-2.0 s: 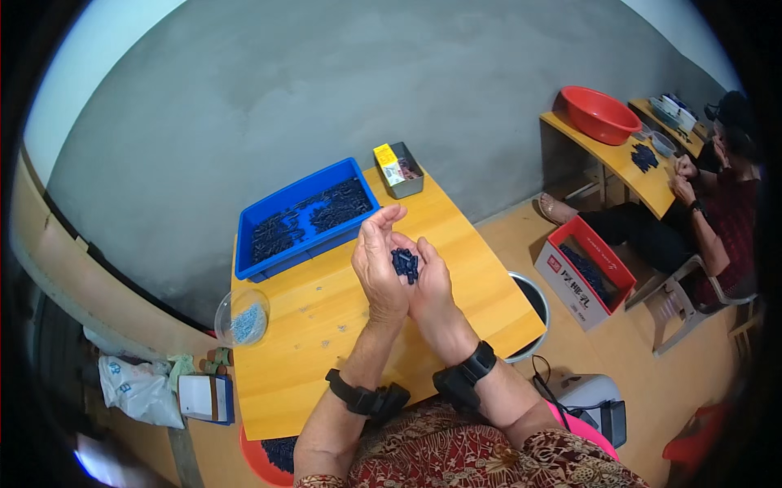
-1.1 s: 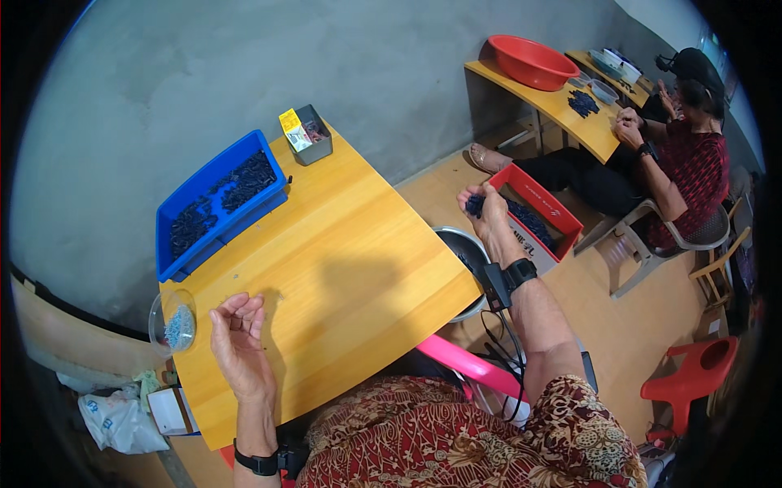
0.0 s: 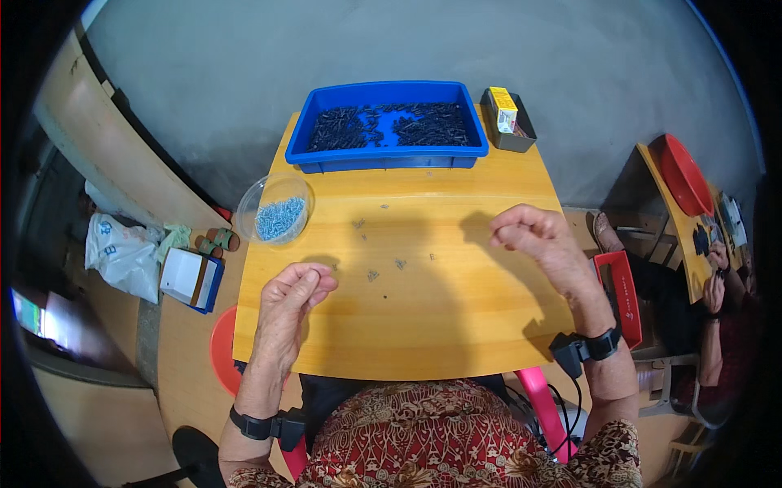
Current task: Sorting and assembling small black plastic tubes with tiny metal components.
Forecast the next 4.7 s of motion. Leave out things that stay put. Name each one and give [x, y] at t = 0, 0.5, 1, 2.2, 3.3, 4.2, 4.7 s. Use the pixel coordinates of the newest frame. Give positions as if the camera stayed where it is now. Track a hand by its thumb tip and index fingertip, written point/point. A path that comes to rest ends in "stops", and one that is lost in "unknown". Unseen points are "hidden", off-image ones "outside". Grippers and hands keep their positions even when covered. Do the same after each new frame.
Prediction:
blue plastic tray of black tubes: [387, 128] [387, 128] [387, 128] [387, 128] [387, 128] [386, 149] [406, 186]
left hand: [310, 271]/[324, 271] [343, 294]/[342, 278] [358, 262]/[351, 231] [384, 288]/[354, 237] [361, 288]/[331, 243] [386, 301]/[372, 251] [389, 298]/[374, 247]
right hand: [507, 225]/[497, 228] [460, 158]/[456, 160] [433, 191]/[427, 174] [379, 286]/[367, 238] [356, 276]/[340, 237] [443, 206]/[449, 196] [440, 278]/[431, 238]

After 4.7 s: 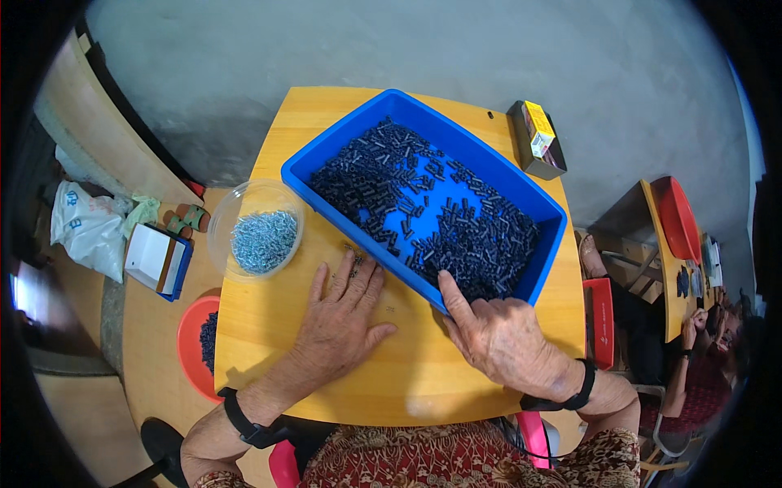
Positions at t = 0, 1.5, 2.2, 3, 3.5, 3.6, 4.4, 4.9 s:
blue plastic tray of black tubes: [424, 205] [460, 246] [473, 249] [494, 231] [472, 242] [475, 244] [468, 242] [468, 242]
small black plastic tube: hidden hidden hidden hidden hidden hidden [474, 302] [431, 348]
left hand: [390, 331]/[378, 271] [388, 333]/[376, 272] [390, 329]/[379, 273] [389, 327]/[382, 273] [384, 330]/[374, 271] [383, 330]/[373, 270] [364, 324]/[365, 284] [432, 367]/[426, 341]
right hand: [454, 320]/[451, 276] [472, 265]/[456, 250] [524, 361]/[518, 340] [550, 316]/[551, 301] [518, 352]/[518, 338] [514, 359]/[513, 344] [481, 307]/[482, 301] [455, 368]/[458, 353]

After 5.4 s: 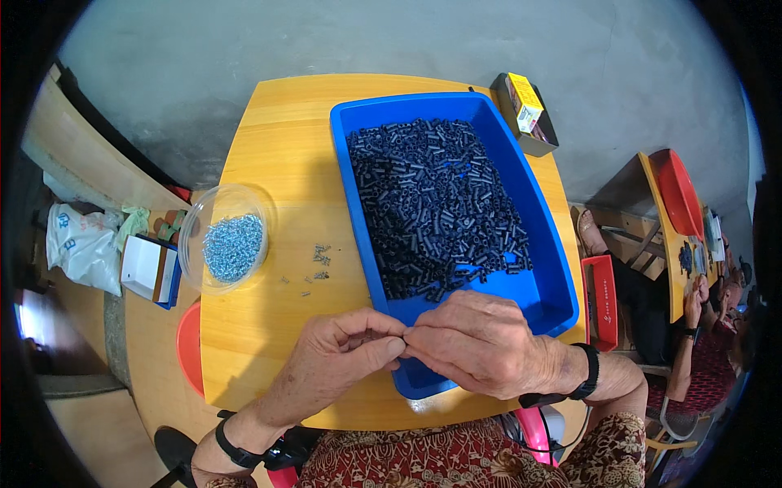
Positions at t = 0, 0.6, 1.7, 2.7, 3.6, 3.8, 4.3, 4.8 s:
small black plastic tube: [404, 339] hidden [388, 337] [397, 311] [404, 301] [344, 296] [262, 303] [265, 304]
tiny black plastic pin: hidden hidden hidden [442, 262] [427, 288] [425, 314] [404, 318] hidden
left hand: [397, 342]/[408, 333] [391, 333]/[407, 328] [385, 346]/[388, 330] [390, 320]/[395, 309] [395, 313]/[402, 300] [339, 309]/[348, 298] [257, 310]/[265, 301] [259, 313]/[267, 302]
right hand: [422, 356]/[416, 338] [411, 349]/[405, 328] [477, 243]/[467, 227] [453, 271]/[455, 260] [440, 294]/[433, 286] [439, 315]/[431, 305] [359, 280]/[349, 272] [327, 267]/[329, 257]

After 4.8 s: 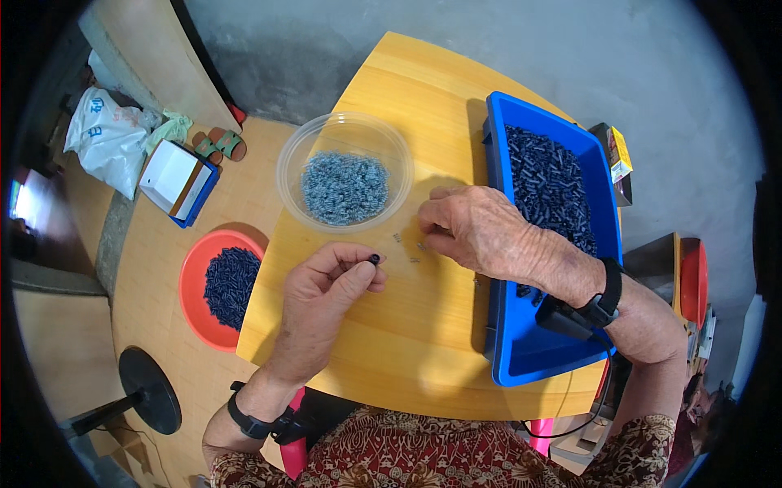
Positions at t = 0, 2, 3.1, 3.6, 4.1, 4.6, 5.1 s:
small black plastic tube: [374, 259] [282, 247] [306, 250] [317, 253] [415, 281] [433, 290] [438, 293]
tiny metal spring: hidden [418, 170] hidden hidden [435, 285] [445, 294] hidden
left hand: [367, 267]/[374, 256] [273, 254]/[284, 243] [299, 256]/[306, 243] [310, 261]/[316, 246] [408, 290]/[411, 276] [425, 299]/[425, 285] [430, 301]/[431, 287]
right hand: [436, 239]/[439, 229] [475, 288]/[480, 281] [394, 179]/[390, 175] [431, 174]/[435, 167] [454, 284]/[457, 271] [454, 295]/[459, 280] [458, 301]/[456, 286]

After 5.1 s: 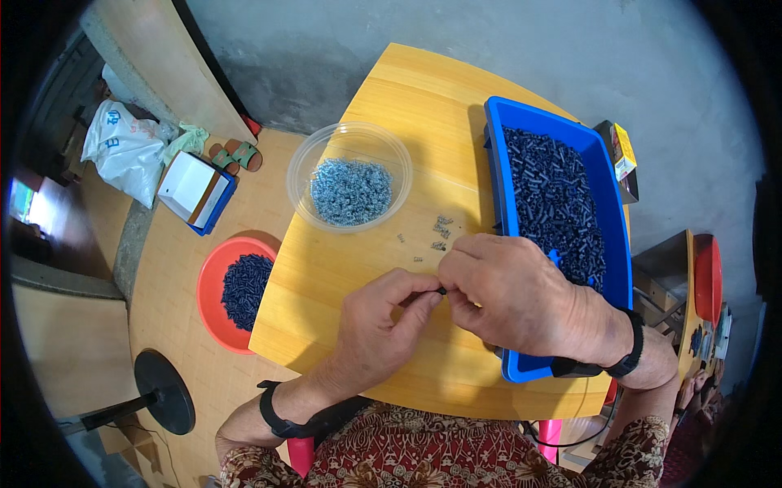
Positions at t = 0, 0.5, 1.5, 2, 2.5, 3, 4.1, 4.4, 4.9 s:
small black plastic tube: [440, 290] [440, 294] [452, 281] hidden hidden hidden hidden hidden [516, 248]
left hand: [433, 298]/[434, 285] [438, 300]/[437, 286] [444, 282]/[462, 276] [445, 282]/[460, 274] [455, 282]/[465, 271] [459, 274]/[468, 272] [512, 271]/[518, 260] [517, 263]/[521, 250] [518, 255]/[518, 250]
right hand: [459, 297]/[456, 283] [459, 301]/[460, 286] [468, 302]/[468, 285] [469, 303]/[464, 277] [469, 299]/[469, 275] [496, 296]/[503, 280] [524, 286]/[537, 265] [529, 274]/[542, 255] [562, 281]/[569, 258]

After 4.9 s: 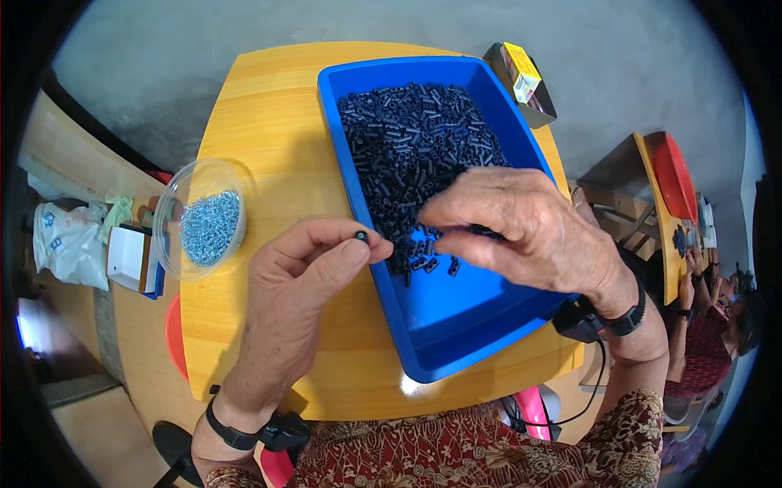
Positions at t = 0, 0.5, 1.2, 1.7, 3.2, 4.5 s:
small black plastic tube: [362, 237] [370, 250] [396, 259] [425, 278] [427, 263] [416, 249]
tiny black plastic pin: hidden hidden hidden hidden [442, 285] [422, 233]
left hand: [361, 246]/[371, 237] [369, 260]/[375, 245] [395, 273]/[400, 254] [422, 292]/[416, 274] [426, 282]/[422, 262] [411, 267]/[414, 242]
right hand: [450, 253]/[444, 225] [472, 269]/[466, 260] [468, 264]/[467, 256] [462, 265]/[464, 255] [457, 291]/[467, 284] [433, 248]/[435, 230]

